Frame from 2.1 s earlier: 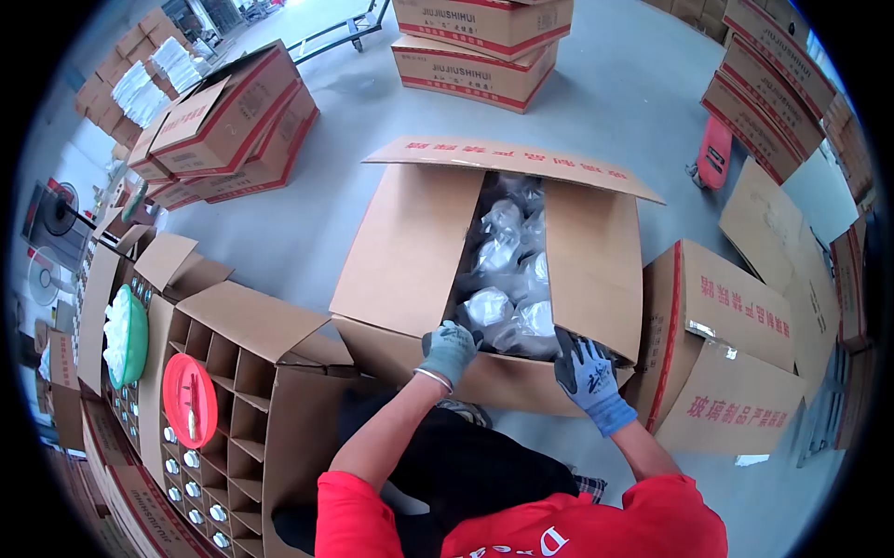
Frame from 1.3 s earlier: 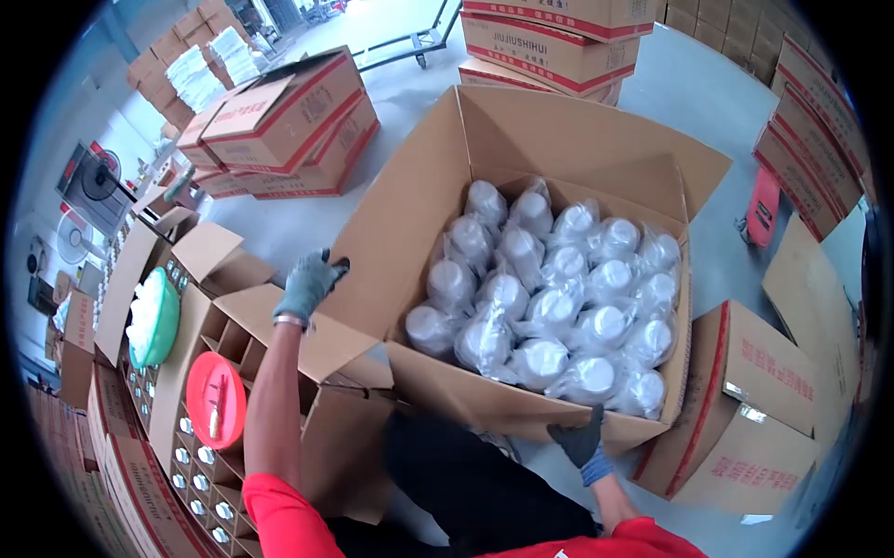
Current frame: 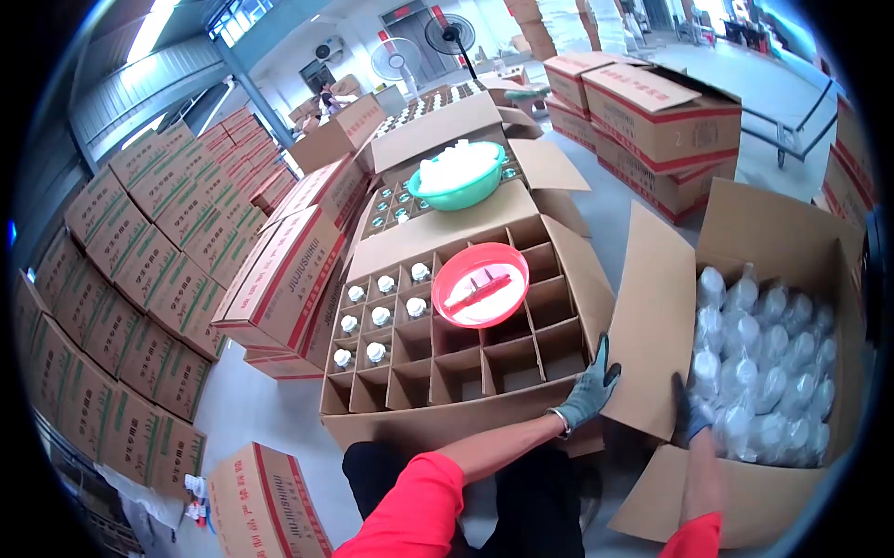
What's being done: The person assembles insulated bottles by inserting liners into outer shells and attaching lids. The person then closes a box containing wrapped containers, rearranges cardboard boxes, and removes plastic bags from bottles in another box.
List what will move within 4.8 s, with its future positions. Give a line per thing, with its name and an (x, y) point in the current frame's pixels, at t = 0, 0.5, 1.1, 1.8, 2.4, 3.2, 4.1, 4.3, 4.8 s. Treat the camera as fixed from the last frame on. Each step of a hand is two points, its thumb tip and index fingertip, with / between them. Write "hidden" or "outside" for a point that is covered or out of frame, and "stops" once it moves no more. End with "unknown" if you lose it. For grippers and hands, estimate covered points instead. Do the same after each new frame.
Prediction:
cardboard box of wrapped silvery liners: (747, 363) (748, 414) (764, 393) (751, 443) (750, 429) (700, 379) (706, 354) (699, 353) (692, 354)
left hand: (619, 367)/(603, 333) (615, 468)/(587, 439) (665, 458)/(650, 461) (697, 356)/(698, 313) (671, 390)/(667, 390) (683, 469)/(655, 493) (630, 226)/(614, 207) (624, 265)/(608, 244) (632, 289)/(621, 275)
right hand: (684, 372)/(672, 376) (685, 470)/(688, 473) (679, 420)/(701, 416) (664, 535)/(683, 526) (690, 518)/(701, 515) (765, 448)/(771, 435) (628, 506)/(641, 500) (627, 506)/(642, 497) (629, 477)/(643, 464)

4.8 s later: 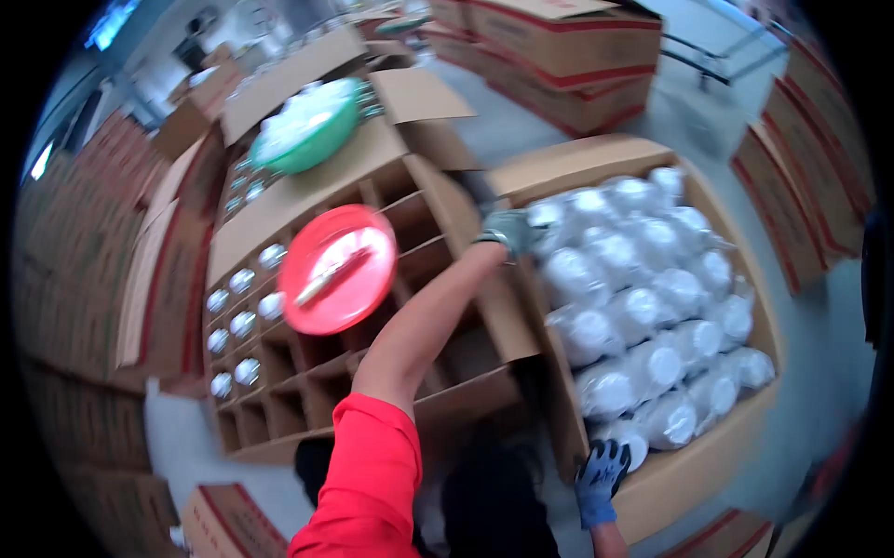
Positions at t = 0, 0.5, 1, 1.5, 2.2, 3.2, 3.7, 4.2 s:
cardboard box of wrapped silvery liners: (643, 321) (655, 286) (626, 243) stops
closed cardboard box with red print: (237, 527) (237, 527) outside outside outside stops
left hand: (547, 236)/(528, 217) (261, 512)/(244, 497) outside outside outside (267, 463)/(270, 453) (133, 394)/(137, 391) (123, 337)/(127, 345)
right hand: (582, 462)/(596, 447) (587, 436)/(607, 416) (482, 444)/(489, 418) (316, 454)/(285, 430) (280, 494)/(255, 477) (380, 515)/(382, 501) (211, 423)/(220, 414) (212, 422)/(218, 415)

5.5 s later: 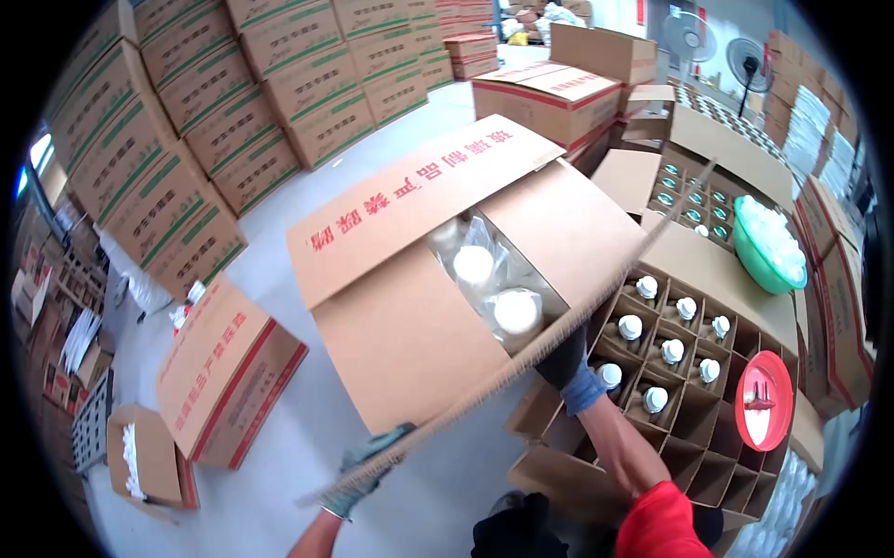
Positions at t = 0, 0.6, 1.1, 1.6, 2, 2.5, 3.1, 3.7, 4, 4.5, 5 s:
cardboard box of white bottles: (464, 293) (374, 454) (371, 469) (388, 458) (381, 436) (393, 442) (370, 414) (388, 436) (393, 462) (365, 476) (394, 449)
left hand: (394, 456)/(392, 436) outside outside (447, 480)/(452, 472) (452, 455)/(457, 454) (452, 477)/(443, 464) (434, 432)/(412, 428) (461, 473)/(440, 468) (480, 531)/(470, 522) outside outside
right hand: (572, 311)/(541, 301) (445, 488)/(429, 477) (521, 516)/(498, 510) (492, 525)/(483, 515) (463, 474)/(460, 463) (519, 493)/(513, 485) (487, 467)/(500, 460) (526, 431)/(542, 427) (504, 461)/(506, 451) (510, 416)/(506, 409) (548, 325)/(569, 284)

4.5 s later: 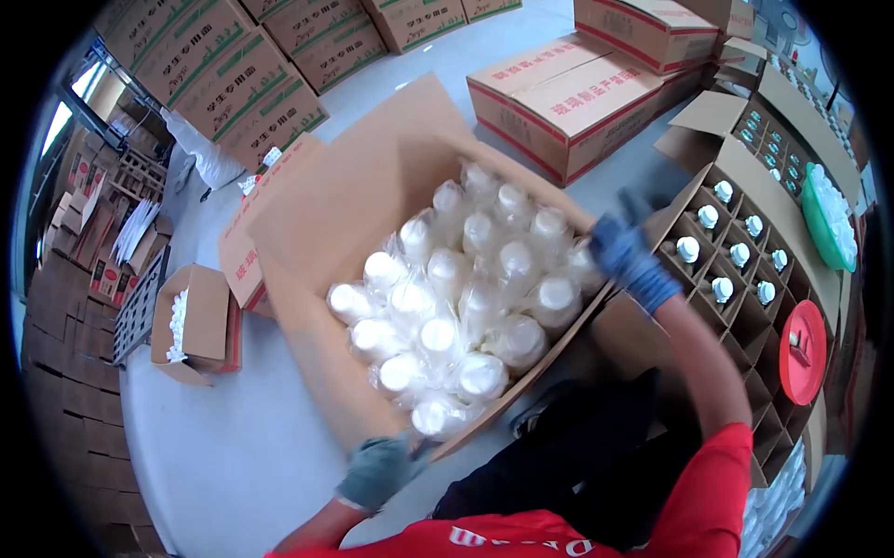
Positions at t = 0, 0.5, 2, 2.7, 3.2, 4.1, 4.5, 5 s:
cardboard box of white bottles: (447, 296) (470, 288) (446, 288) (462, 300) (458, 275) (480, 299) stops
left hand: (427, 449)/(410, 446) (389, 428)/(381, 427) (315, 322)/(309, 323) (366, 363)/(360, 360) (364, 349)/(365, 345) (482, 400)/(470, 361) (445, 366)/(447, 358) (421, 352)/(430, 350)
right hand: (602, 249)/(599, 242) (636, 195)/(658, 164) (606, 244)/(612, 194) (614, 255)/(613, 252) (614, 225)/(613, 215) (508, 445)/(534, 398) (512, 424)/(534, 388) (513, 402)/(535, 369)

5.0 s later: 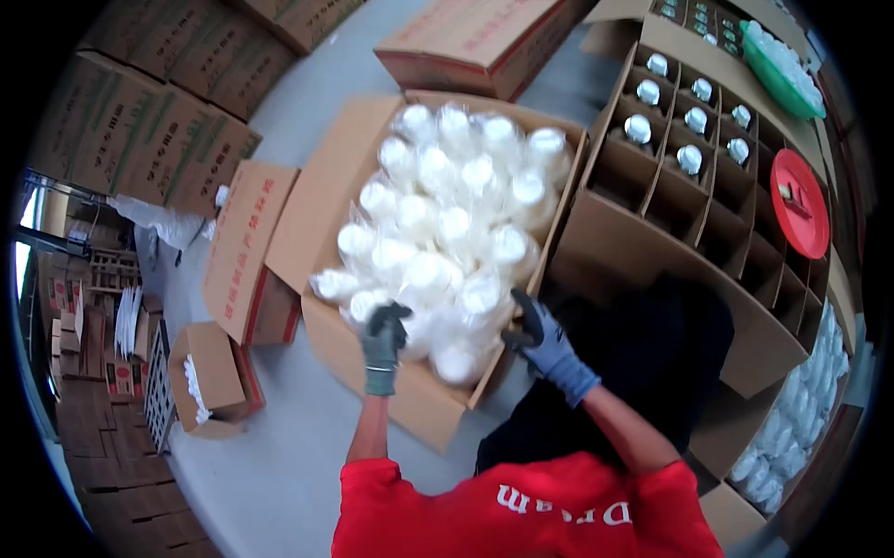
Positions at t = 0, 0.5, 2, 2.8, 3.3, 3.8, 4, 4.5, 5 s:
bunch of clear plastic bags: (482, 300) (479, 317) (474, 385) (504, 418) (677, 344) (565, 328) (516, 316) (447, 264) (504, 278)
white insulated bottle with handle: hidden hidden hidden hidden (373, 316) (374, 307) (360, 314) (294, 314) (294, 314)
left hand: (398, 318)/(406, 312) (443, 359)/(447, 350) (440, 349)/(440, 335) (450, 361)/(444, 341) (466, 360)/(429, 327) (420, 301)/(418, 298) (387, 286)/(389, 287) (421, 257)/(423, 243) (419, 330)/(395, 316)
right hand: (504, 337)/(516, 296) (498, 292)/(500, 278) (476, 416)/(479, 408) (549, 404)/(544, 391) (744, 327)/(770, 306) (598, 323)/(602, 299) (556, 294)/(562, 276) (532, 289)/(547, 244) (557, 257)/(540, 250)

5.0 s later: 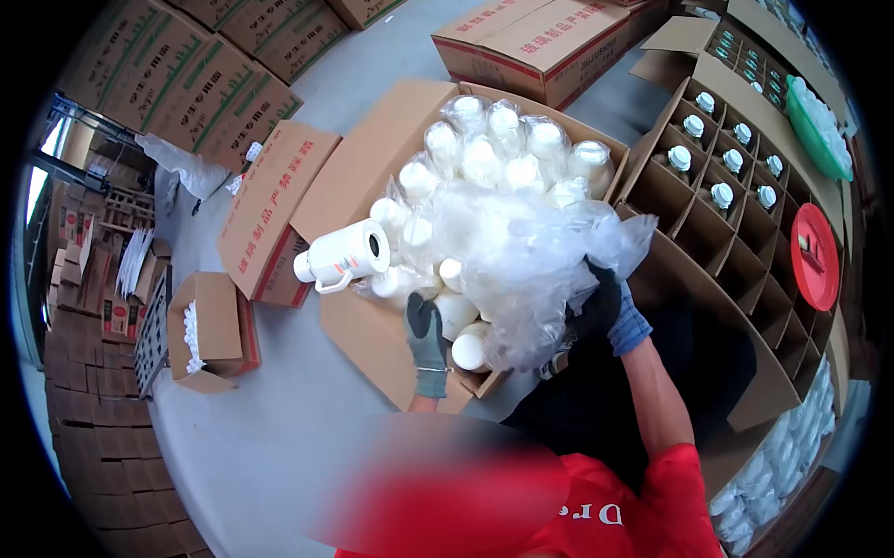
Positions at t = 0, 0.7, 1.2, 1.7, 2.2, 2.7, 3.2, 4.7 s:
bunch of clear plastic bags: (538, 272) (502, 331) (419, 135) (428, 190) (419, 115) (437, 101) (463, 80) (854, 307)
left hand: (446, 309)/(423, 292) (506, 296)/(499, 268) (457, 287)/(445, 274) (488, 279)/(461, 261) (513, 242)/(518, 225) (574, 278)/(589, 266) (513, 214)/(525, 210) unknown
right hand: (592, 261)/(575, 252) (526, 379)/(533, 367) (510, 163)/(505, 166) (473, 140)/(460, 147) (478, 89)/(456, 90) (517, 71)/(489, 68) (559, 54)/(527, 48) unknown

